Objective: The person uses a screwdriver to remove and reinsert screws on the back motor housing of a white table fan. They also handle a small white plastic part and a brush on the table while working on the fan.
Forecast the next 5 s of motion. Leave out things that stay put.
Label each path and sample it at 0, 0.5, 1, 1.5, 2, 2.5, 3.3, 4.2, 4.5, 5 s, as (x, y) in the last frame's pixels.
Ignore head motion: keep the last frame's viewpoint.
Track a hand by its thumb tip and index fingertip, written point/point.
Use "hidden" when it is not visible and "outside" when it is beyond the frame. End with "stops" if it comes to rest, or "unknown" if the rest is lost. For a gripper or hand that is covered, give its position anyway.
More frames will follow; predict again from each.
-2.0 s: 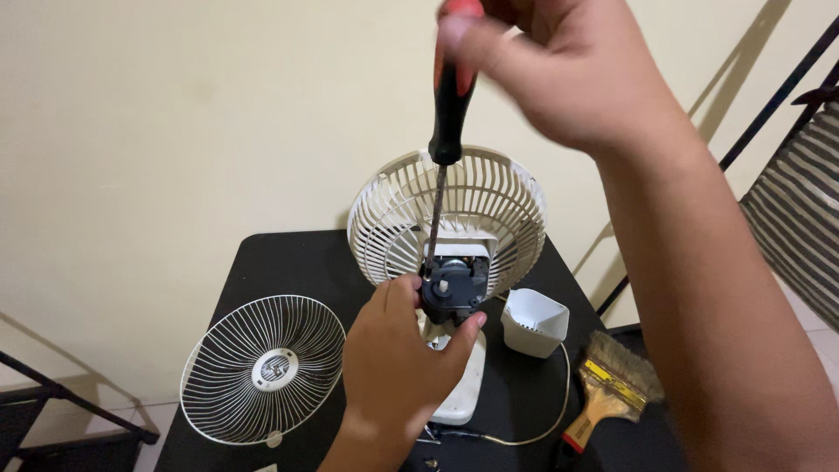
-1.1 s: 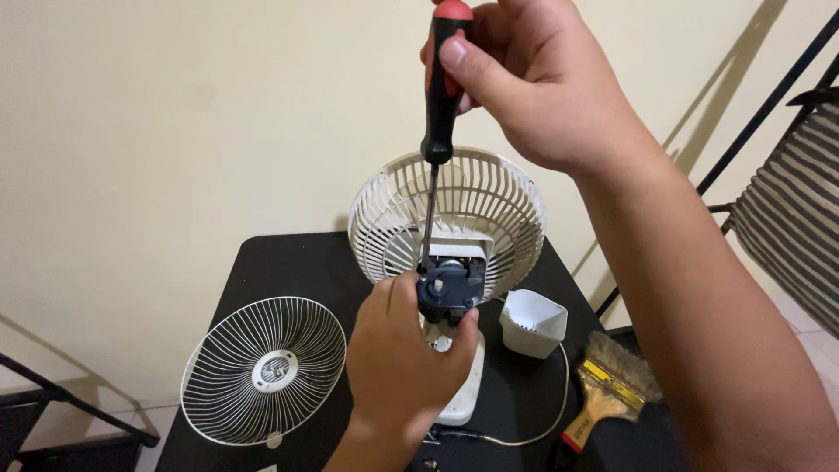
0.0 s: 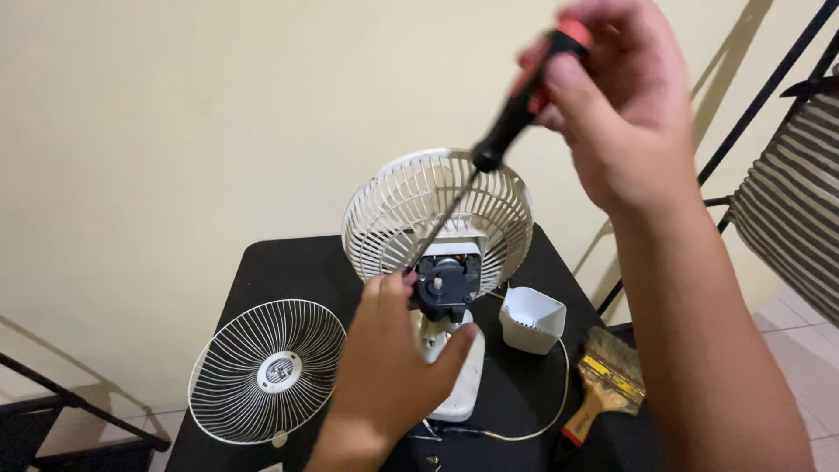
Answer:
red and black screwdriver: (494, 147) (613, 303) (582, 345) (531, 367) (518, 385) (502, 404) (479, 432) (514, 460) stops
left hand: (463, 325)/(408, 281) (343, 353)/(307, 307) (312, 388)/(281, 340) outside/(393, 459) outside/(425, 433) (443, 463)/(434, 446) (439, 471)/(433, 461) (504, 415)/(508, 412) (510, 388)/(515, 383) (505, 379)/(509, 384)
right hand: (562, 70)/(575, 33) (694, 254)/(708, 237) (628, 299)/(644, 268) (539, 350)/(545, 321) (552, 355)/(552, 346) (536, 380)/(535, 377) (506, 452)/(495, 437) (523, 431)/(519, 414) (528, 398)/(524, 386) (528, 377)/(527, 373)

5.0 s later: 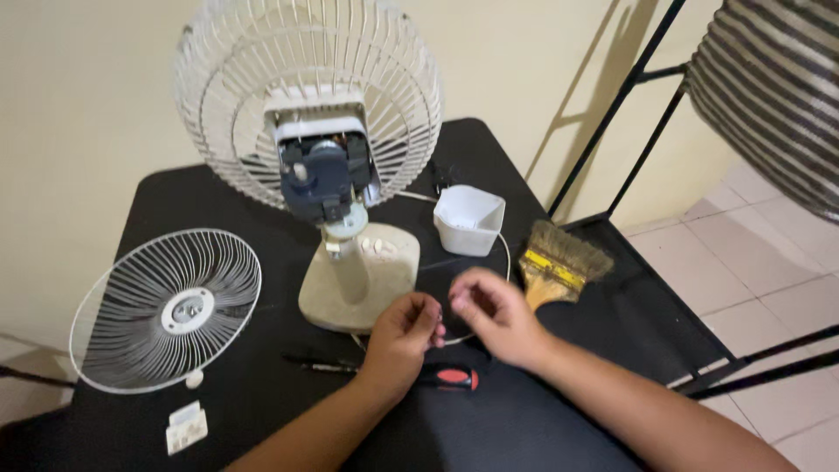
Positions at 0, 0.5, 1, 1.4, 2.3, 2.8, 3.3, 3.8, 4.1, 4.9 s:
white plastic motor cover: (468, 220) (465, 215) (466, 270) (354, 390) (335, 432) (338, 429) (324, 437) (359, 424) (355, 418) (471, 267)
small metal screws: (295, 421) (295, 421) (295, 421) (295, 421) (295, 421) (295, 421) (295, 421) (295, 455) (305, 452) hidden
left hand: (433, 303)/(439, 309) (424, 297)/(433, 307) (395, 290)/(398, 288) (298, 381)/(302, 373) (335, 445)/(332, 421) (340, 455)/(329, 436) outside/(319, 395) outside/(340, 392) (348, 461)/(330, 382) (345, 408)/(348, 365)
right hand: (453, 298)/(453, 294) (475, 238)/(476, 232) (493, 277)/(489, 271) (393, 428)/(388, 415) (367, 442)/(349, 431) (368, 444)/(349, 440) (389, 405)/(379, 388) (410, 415)/(395, 379) (390, 439)/(366, 349) (487, 301)/(480, 235)

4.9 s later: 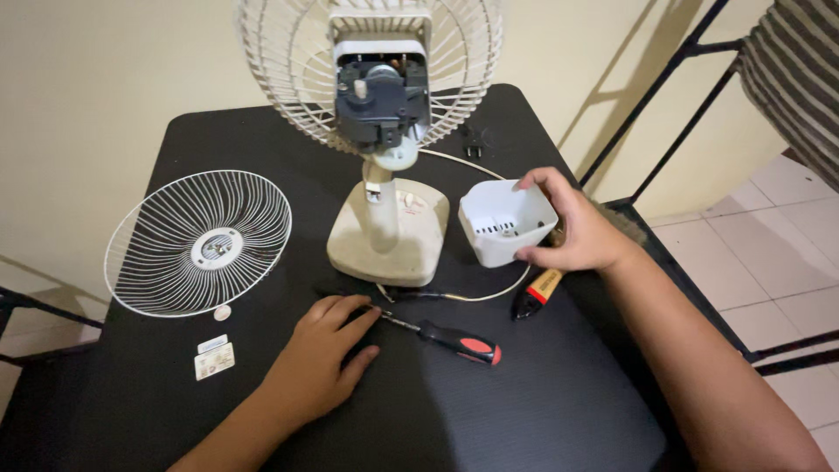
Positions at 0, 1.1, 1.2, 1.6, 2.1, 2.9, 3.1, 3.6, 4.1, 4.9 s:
red and black screwdriver: (438, 334) (438, 334) (425, 338) (420, 340) (416, 339) (419, 337) (421, 337) (417, 339) (417, 315) (428, 291)
white plastic motor cover: (506, 223) (490, 255) stops
left hand: (373, 352)/(378, 310) (357, 345)/(370, 331) (350, 347)/(367, 336) (345, 339)/(354, 330) (346, 336)/(352, 330) (363, 348)/(358, 336) (360, 347)/(359, 338) (345, 341)/(351, 332) (342, 333)/(342, 327) (363, 356)/(371, 340)
right hand: (520, 258)/(518, 190) (461, 311)/(452, 281) (442, 349)/(425, 311) (424, 366)/(417, 338) (420, 374)/(404, 327) (425, 362)/(407, 321) (427, 363)/(406, 322) (422, 375)/(405, 336) (469, 330)/(417, 300) (452, 285)/(436, 277)

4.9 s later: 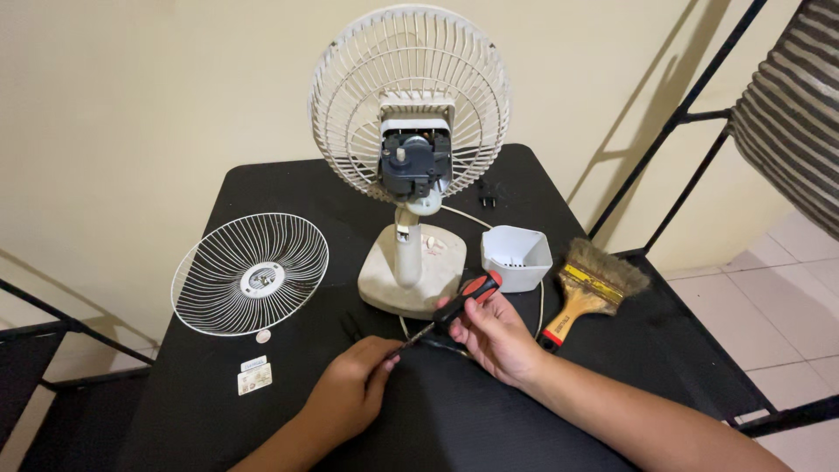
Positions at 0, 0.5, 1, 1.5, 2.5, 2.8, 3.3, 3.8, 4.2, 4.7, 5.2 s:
red and black screwdriver: (448, 312) (458, 310) (452, 70) outside outside outside outside outside outside outside outside
left hand: (393, 363)/(400, 349) (416, 379)/(416, 355) (413, 204)/(414, 179) (389, 155)/(377, 130) (383, 168)/(386, 149) (385, 166)/(388, 147) (387, 114)/(383, 87) (398, 103)/(381, 96) (379, 91)/(371, 77) (384, 87)/(382, 70) (400, 94)/(386, 92)
right hand: (472, 303)/(458, 297) (464, 315)/(458, 279) (467, 81)/(473, 41) outside outside outside outside outside outside outside outside

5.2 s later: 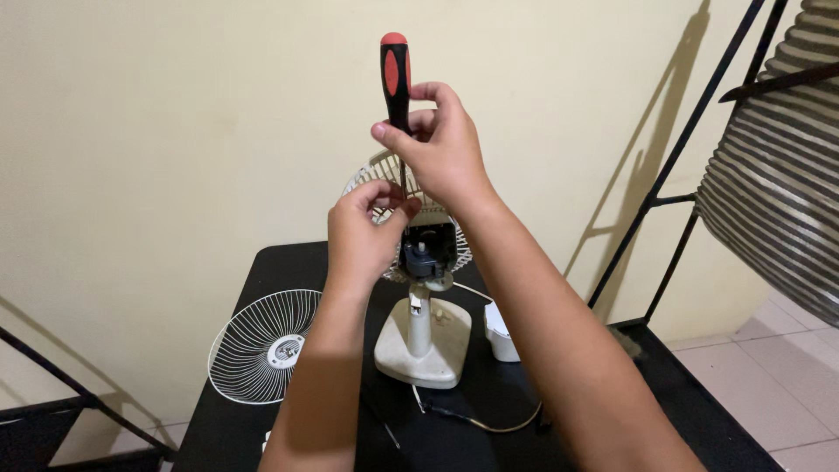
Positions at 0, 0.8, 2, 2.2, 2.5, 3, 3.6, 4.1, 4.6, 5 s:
right hand: (379, 129)/(402, 108) (375, 123)/(404, 102) (385, 120)/(408, 97) (382, 126)/(405, 99) (387, 128)/(396, 108) (395, 116)/(396, 99) (387, 116)/(395, 93) (385, 121)/(392, 91) (374, 123)/(387, 97) (380, 123)/(401, 91)

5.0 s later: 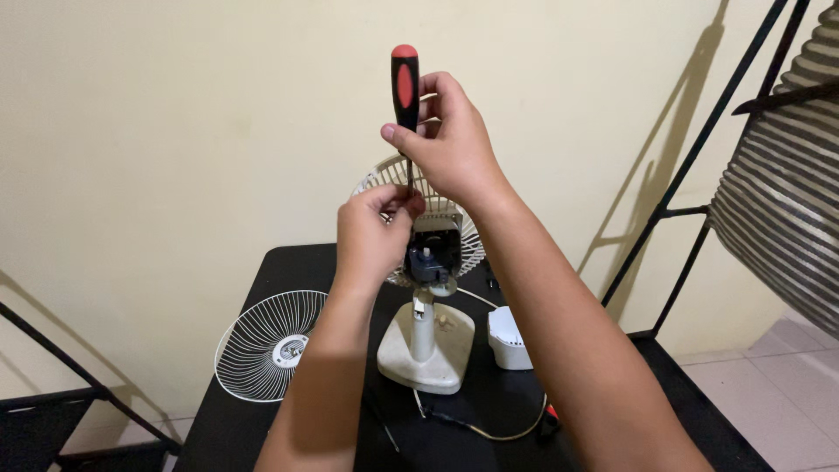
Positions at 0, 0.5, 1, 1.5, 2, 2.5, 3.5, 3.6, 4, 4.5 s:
right hand: (389, 129)/(411, 97) (399, 125)/(411, 91) (388, 134)/(409, 110) (388, 133)/(404, 114) (395, 137)/(409, 122) (412, 127)/(407, 110) (388, 143)/(409, 118) (389, 144)/(411, 119) (394, 145)/(403, 128) (400, 142)/(406, 125)

